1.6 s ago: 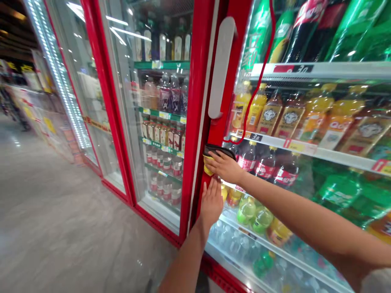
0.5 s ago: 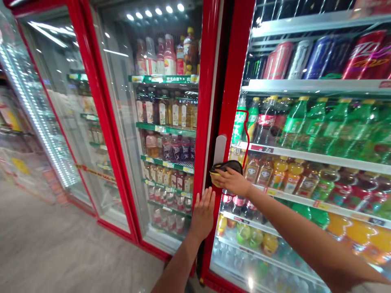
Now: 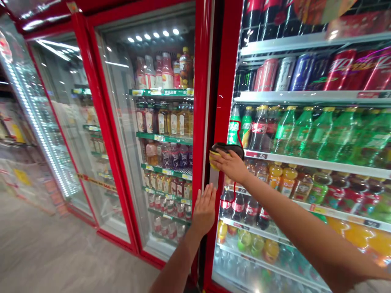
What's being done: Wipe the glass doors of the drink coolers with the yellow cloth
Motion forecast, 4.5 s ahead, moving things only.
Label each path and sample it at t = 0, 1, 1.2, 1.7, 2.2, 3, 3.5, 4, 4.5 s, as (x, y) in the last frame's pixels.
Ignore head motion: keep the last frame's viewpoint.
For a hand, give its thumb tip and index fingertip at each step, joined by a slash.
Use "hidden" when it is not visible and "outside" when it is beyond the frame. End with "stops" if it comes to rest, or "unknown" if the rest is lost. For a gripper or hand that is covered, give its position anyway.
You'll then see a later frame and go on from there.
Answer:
yellow and black cleaning cloth: (224, 155) (228, 108) (229, 92) (229, 78) (232, 5) (247, 110) (246, 152) (239, 175) (236, 177)
left hand: (210, 203)/(216, 187) (220, 156)/(223, 138) (220, 153)/(222, 136) (220, 142)/(223, 125) (221, 133)/(220, 116) (220, 150)/(220, 138) (218, 156)/(222, 143) (220, 158)/(224, 143) (220, 159)/(223, 143)
right hand: (218, 167)/(210, 163) (222, 119)/(214, 113) (222, 104)/(214, 99) (219, 90)/(212, 80) (218, 22)/(216, 10) (238, 125)/(233, 111) (240, 163)/(234, 151) (238, 186)/(227, 177) (235, 187)/(224, 180)

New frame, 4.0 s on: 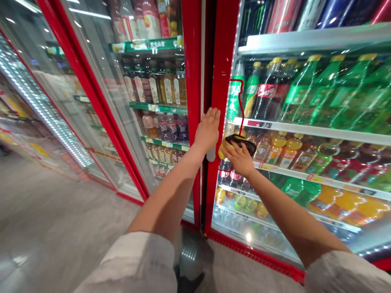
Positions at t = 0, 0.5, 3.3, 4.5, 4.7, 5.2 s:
left hand: (214, 129)/(220, 112) (214, 129)/(219, 112) (194, 129)/(200, 122) unknown

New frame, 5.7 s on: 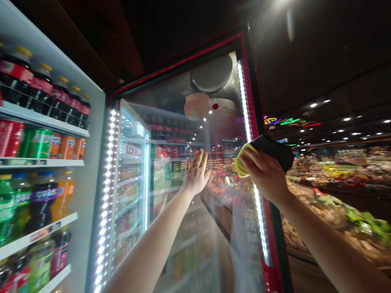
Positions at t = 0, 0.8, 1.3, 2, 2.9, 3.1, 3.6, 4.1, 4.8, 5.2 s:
yellow and black cleaning cloth: (260, 155) (221, 117) (215, 119) (215, 103) (196, 114) (177, 116) (175, 122) (164, 130) (163, 139) (148, 139)
red-framed glass Coca-Cola cooler door: (186, 212) (176, 190) stops
left hand: (209, 170)/(208, 153) (199, 142)/(197, 128) (195, 143)/(195, 129) (188, 143)/(186, 130) (166, 146)/(165, 133) (160, 149)/(159, 137) (153, 156)/(153, 146) (148, 157)/(149, 147) (144, 153)/(143, 143) (138, 155)/(136, 146)
right hand: (250, 167)/(238, 157) (214, 123)/(214, 110) (208, 123)/(208, 110) (205, 108)/(206, 97) (190, 120)/(188, 111) (175, 119)/(172, 111) (171, 129)/(169, 120) (161, 135)/(159, 127) (159, 143)/(156, 137) (143, 143)/(141, 137)

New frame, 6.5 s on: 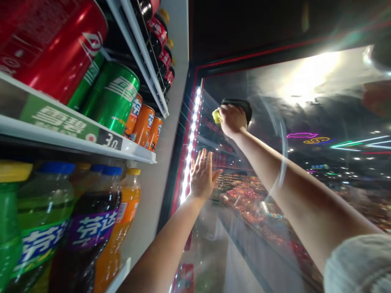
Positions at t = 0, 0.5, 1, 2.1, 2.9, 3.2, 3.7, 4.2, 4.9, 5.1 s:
yellow and black cleaning cloth: (231, 112) (210, 121) (219, 127) (306, 133) (372, 119) outside outside outside outside outside
left hand: (219, 170)/(211, 152) (216, 173)/(207, 155) (217, 171)/(206, 155) (265, 151)/(262, 132) (318, 146)/(312, 123) (339, 146)/(335, 119) outside/(382, 120) outside outside outside
right hand: (219, 120)/(215, 114) (203, 127)/(199, 124) (213, 137)/(206, 129) (291, 144)/(281, 129) (354, 133)/(345, 114) outside outside outside outside outside

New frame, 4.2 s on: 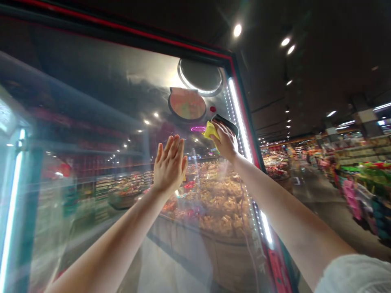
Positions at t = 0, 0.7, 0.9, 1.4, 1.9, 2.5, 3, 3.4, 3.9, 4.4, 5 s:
yellow and black cleaning cloth: (219, 129) (221, 143) (219, 128) (233, 155) (222, 157) (195, 174) (165, 178) (156, 170) (121, 184) (85, 184) (37, 203)
left hand: (185, 157)/(184, 139) (195, 158)/(196, 140) (196, 156)/(196, 138) (192, 171)/(192, 153) (181, 179)/(180, 158) (147, 196)/(145, 172) (116, 210)/(106, 185) (80, 228)/(64, 201) (9, 269)/outside outside outside
right hand: (211, 137)/(210, 124) (215, 147)/(215, 134) (212, 136)/(210, 122) (224, 162)/(225, 148) (212, 165)/(212, 151) (181, 187)/(180, 171) (155, 194)/(148, 176) (138, 185)/(137, 166) (97, 202)/(94, 179) (61, 206)/(53, 183) (1, 238)/outside

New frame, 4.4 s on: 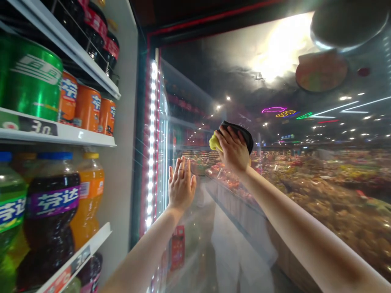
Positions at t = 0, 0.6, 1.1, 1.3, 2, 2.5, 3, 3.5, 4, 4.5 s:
yellow and black cleaning cloth: (230, 138) (210, 145) (192, 153) (197, 166) (178, 149) (182, 148) (208, 148) (238, 148) (287, 161) (323, 173)
left hand: (192, 176)/(190, 159) (188, 171)/(186, 154) (173, 176)/(170, 162) (169, 181)/(167, 166) (158, 190)/(157, 175) (151, 194)/(149, 177) (172, 188)/(170, 171) (200, 183)/(199, 164) (225, 181)/(226, 160) (263, 190)/(272, 166)
right hand: (219, 150)/(215, 135) (201, 158)/(195, 146) (186, 164)/(177, 155) (192, 172)/(179, 166) (170, 158)/(162, 152) (174, 159)/(167, 151) (199, 163)/(191, 151) (228, 165)/(220, 149) (270, 175)/(268, 156) (304, 178)/(309, 157)

